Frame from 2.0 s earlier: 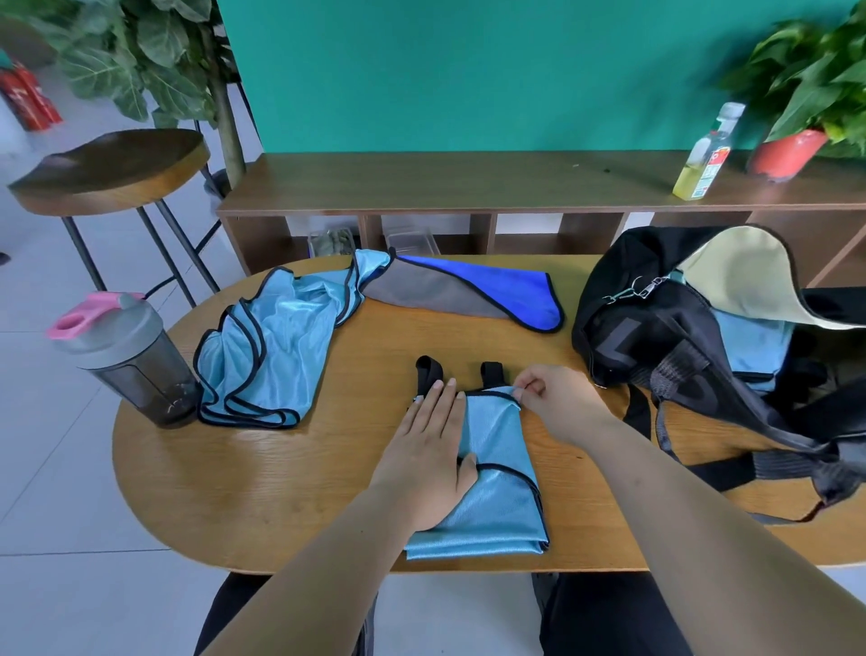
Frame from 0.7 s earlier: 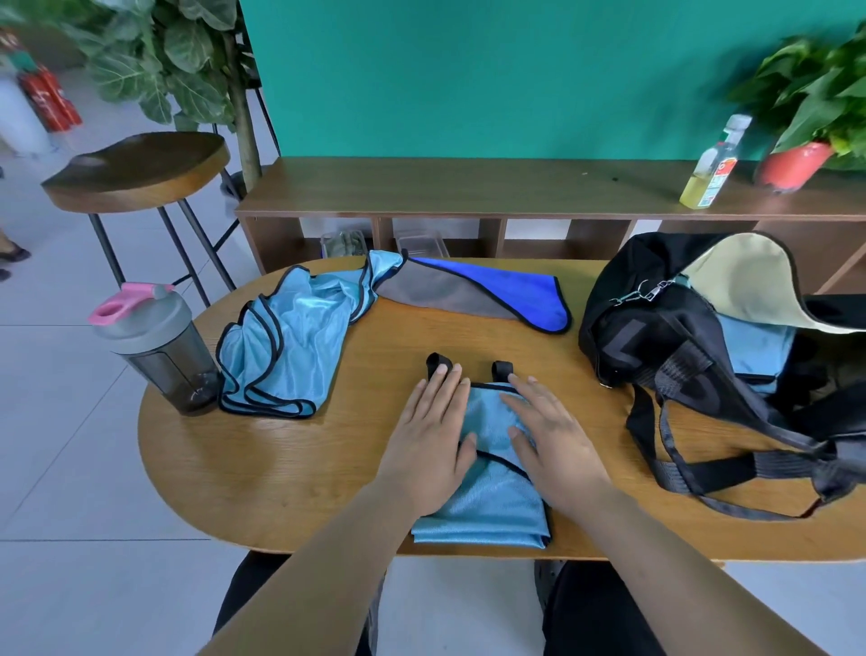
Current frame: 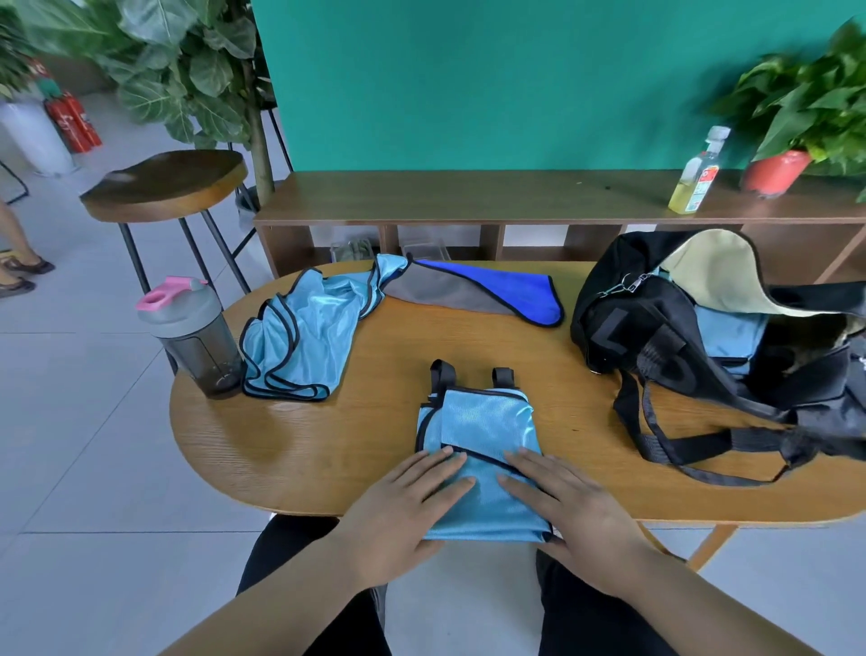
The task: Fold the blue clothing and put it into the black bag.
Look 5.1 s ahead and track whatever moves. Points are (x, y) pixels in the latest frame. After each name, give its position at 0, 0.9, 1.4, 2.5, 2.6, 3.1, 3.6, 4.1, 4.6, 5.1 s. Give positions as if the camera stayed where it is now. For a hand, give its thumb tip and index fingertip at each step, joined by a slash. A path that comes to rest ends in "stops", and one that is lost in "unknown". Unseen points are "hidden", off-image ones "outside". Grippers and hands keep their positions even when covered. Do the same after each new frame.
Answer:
light blue sports vest with black trim: (479, 460) (478, 428) (472, 429) (484, 428) (484, 428) (491, 431) (512, 450) (580, 414) (702, 366) (740, 358)
black duffel bag: (724, 338) (724, 338) (724, 338) (724, 338) (724, 338) (724, 338) (724, 338) (724, 338) (724, 338) (699, 346)
left hand: (444, 533)/(467, 474) (440, 423)/(441, 381) (475, 441)/(453, 398) (444, 419)/(435, 432) (449, 419)/(437, 436) (468, 415)/(447, 415) (504, 426)/(484, 416) (577, 380)/(556, 361) (689, 332)/(642, 287) (689, 286)/(730, 280)
right hand: (525, 536)/(505, 477) (504, 396)/(528, 411) (477, 419)/(471, 385) (508, 413)/(511, 400) (505, 417)/(505, 404) (519, 417)/(519, 406) (536, 436)/(539, 430) (604, 388)/(591, 398) (730, 333)/(744, 300) (761, 320)/(751, 307)

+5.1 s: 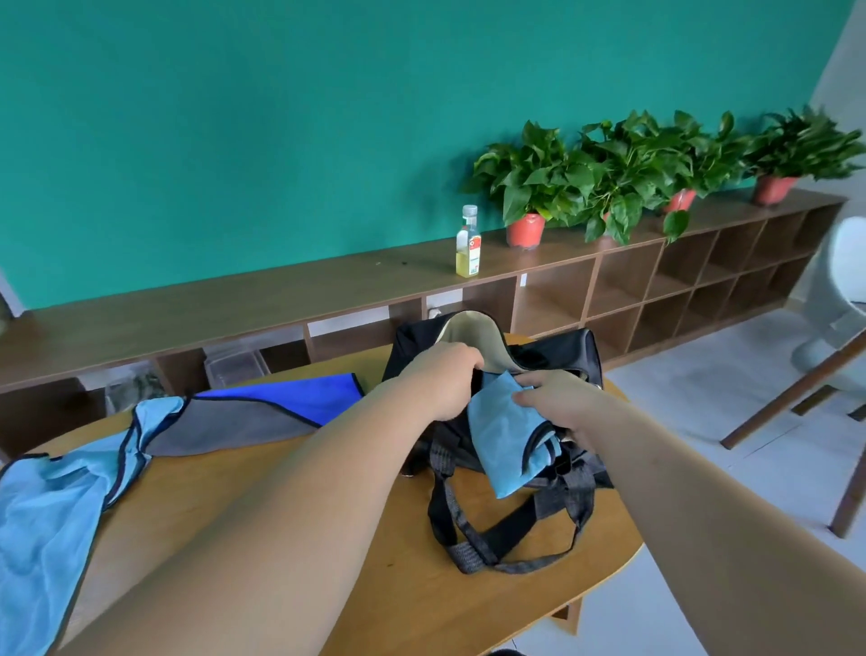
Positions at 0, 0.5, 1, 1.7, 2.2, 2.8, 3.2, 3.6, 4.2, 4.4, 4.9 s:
light blue sports vest with black trim: (511, 433) (519, 421) (495, 397) (485, 398) (473, 390) (440, 366) (488, 390) stops
light blue sports vest with black trim: (47, 527) (47, 527) (47, 527) (47, 527) (47, 527) (47, 527) (47, 527) (47, 527) (82, 538) (114, 554) (195, 536)
black duffel bag: (501, 406) (496, 406) (498, 407) (502, 411) (501, 403) (500, 380) stops
left hand: (448, 378)/(483, 360) (438, 342)/(503, 299) (433, 339)/(489, 292) (443, 392)/(471, 339) (432, 381)/(456, 364) (370, 432)/(407, 373) (259, 499)/(294, 419) (92, 591)/(136, 500) outside/(55, 650) outside outside/(115, 650)
right hand: (514, 395)/(508, 379) (530, 375)/(530, 372) (524, 388)/(530, 369) (507, 384)/(511, 363) (482, 390)/(493, 348) (447, 393)/(439, 355) (319, 424)/(328, 380) (184, 512)/(193, 461) outside/(117, 581) outside/(113, 631) (268, 547)/(250, 546)

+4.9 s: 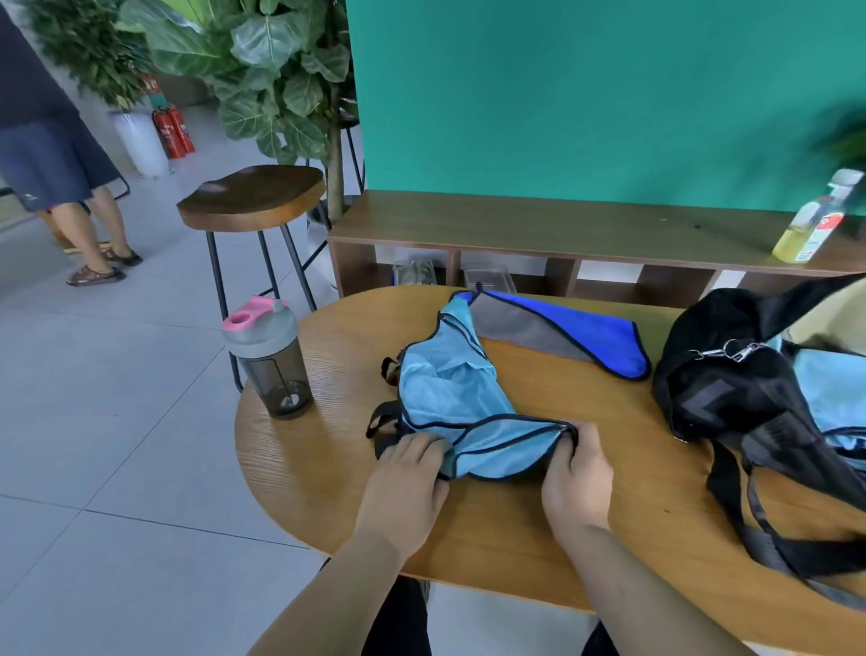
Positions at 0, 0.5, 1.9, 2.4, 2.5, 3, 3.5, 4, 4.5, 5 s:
light blue sports vest with black trim: (457, 399) (494, 416) (497, 447) (523, 439) (533, 439) (537, 426) (540, 415) (523, 417) (494, 417) (499, 425)
left hand: (439, 475)/(446, 446) (449, 467)/(448, 432) (457, 464)/(448, 456) (459, 469)/(443, 468) (459, 469)/(442, 468) (421, 447)/(425, 438) (425, 442)/(413, 425) (441, 452)/(433, 424) (549, 499)/(563, 427) (481, 443)/(491, 440)
right hand: (575, 435)/(560, 427) (515, 472)/(537, 418) (530, 457)/(551, 407) (611, 339)/(615, 355) (646, 334)/(654, 339) (491, 503)/(494, 488) (625, 431)/(606, 453) (642, 430)/(615, 443) (557, 461)/(536, 479) (577, 503)/(574, 480)

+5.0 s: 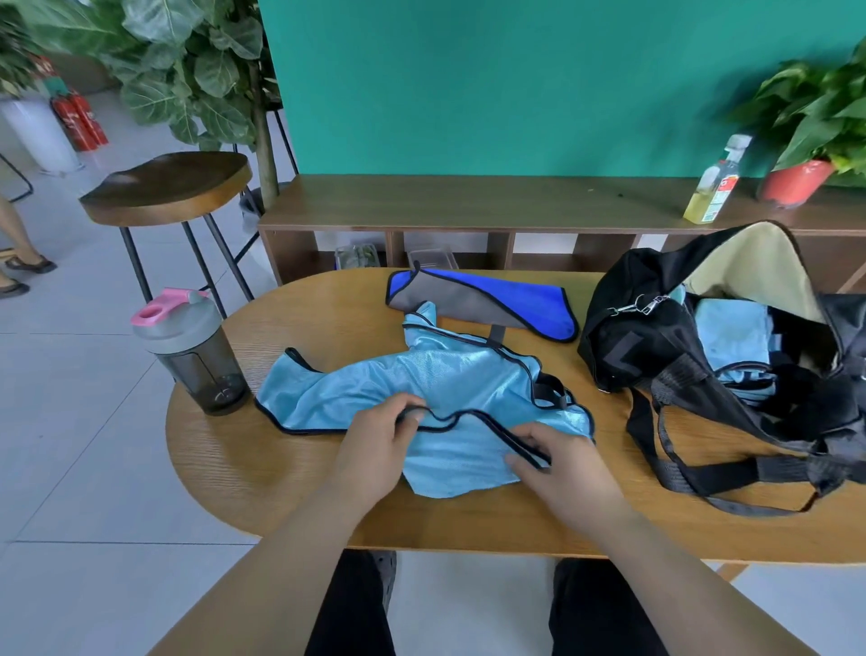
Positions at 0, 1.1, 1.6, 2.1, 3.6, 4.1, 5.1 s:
light blue sports vest with black trim: (449, 399) (433, 390) (435, 372) (432, 326) (460, 235) (443, 225) (461, 169)
left hand: (416, 413)/(426, 409) (332, 346)/(336, 352) (296, 302)/(308, 304) (269, 241)/(284, 240) outside outside (242, 124)/(252, 111)
right hand: (508, 457)/(505, 437) (551, 437)/(551, 423) (564, 365)/(573, 345) (622, 271)/(615, 271) outside outside (693, 114)/(685, 127)

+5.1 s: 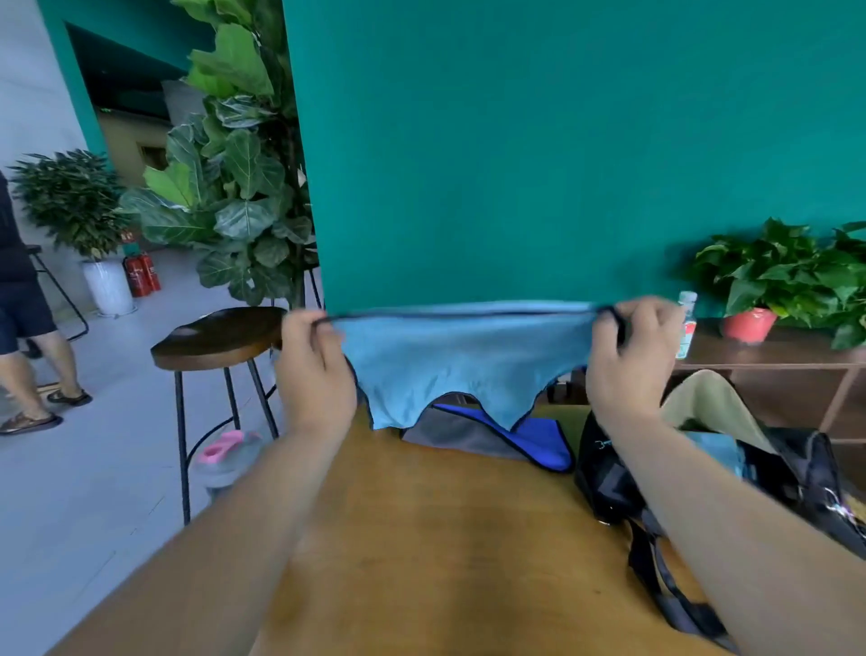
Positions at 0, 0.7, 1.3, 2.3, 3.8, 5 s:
light blue sports vest with black trim: (460, 352) (457, 544) (458, 547) (464, 559) (469, 554) (457, 545)
left hand: (320, 328)/(326, 320) (321, 573)/(333, 570) (350, 624)/(360, 557) (389, 584)/(374, 557) (427, 489)/(403, 459) (378, 419)/(378, 406)
right hand: (608, 317)/(606, 323) (581, 558)/(578, 559) (569, 611)/(561, 547) (569, 597)/(570, 566) (529, 448)/(528, 419) (531, 424)/(530, 416)

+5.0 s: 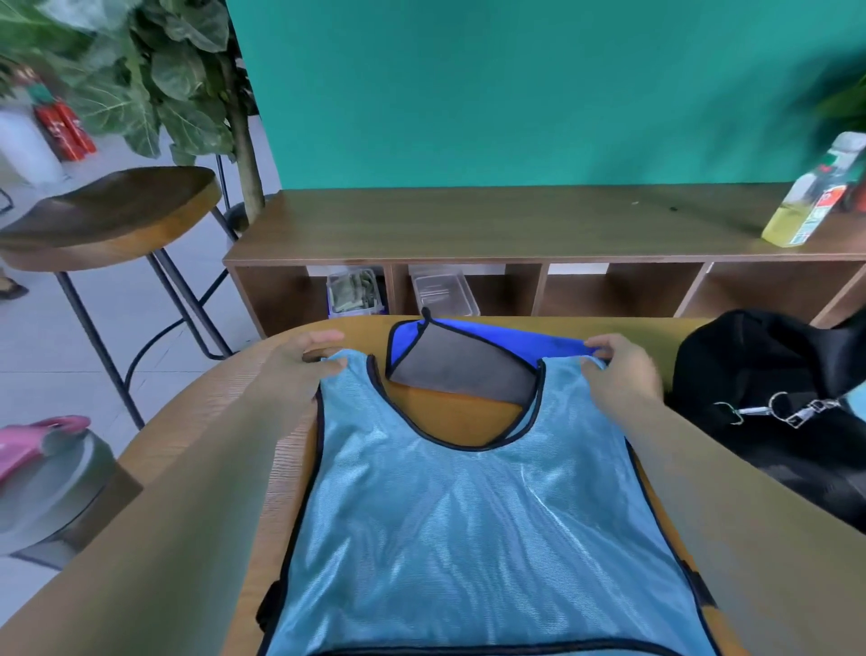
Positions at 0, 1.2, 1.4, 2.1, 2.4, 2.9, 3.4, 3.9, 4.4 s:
light blue sports vest with black trim: (476, 555) (499, 635) (501, 647) outside outside outside outside outside outside
left hand: (346, 362)/(345, 338) outside/(411, 608) outside/(383, 625) outside outside/(217, 653) outside outside/(283, 631) outside/(281, 640) outside/(261, 627)
right hand: (588, 358)/(586, 344) outside/(608, 598) outside/(645, 640) outside (825, 649)/(784, 631) outside outside outside outside

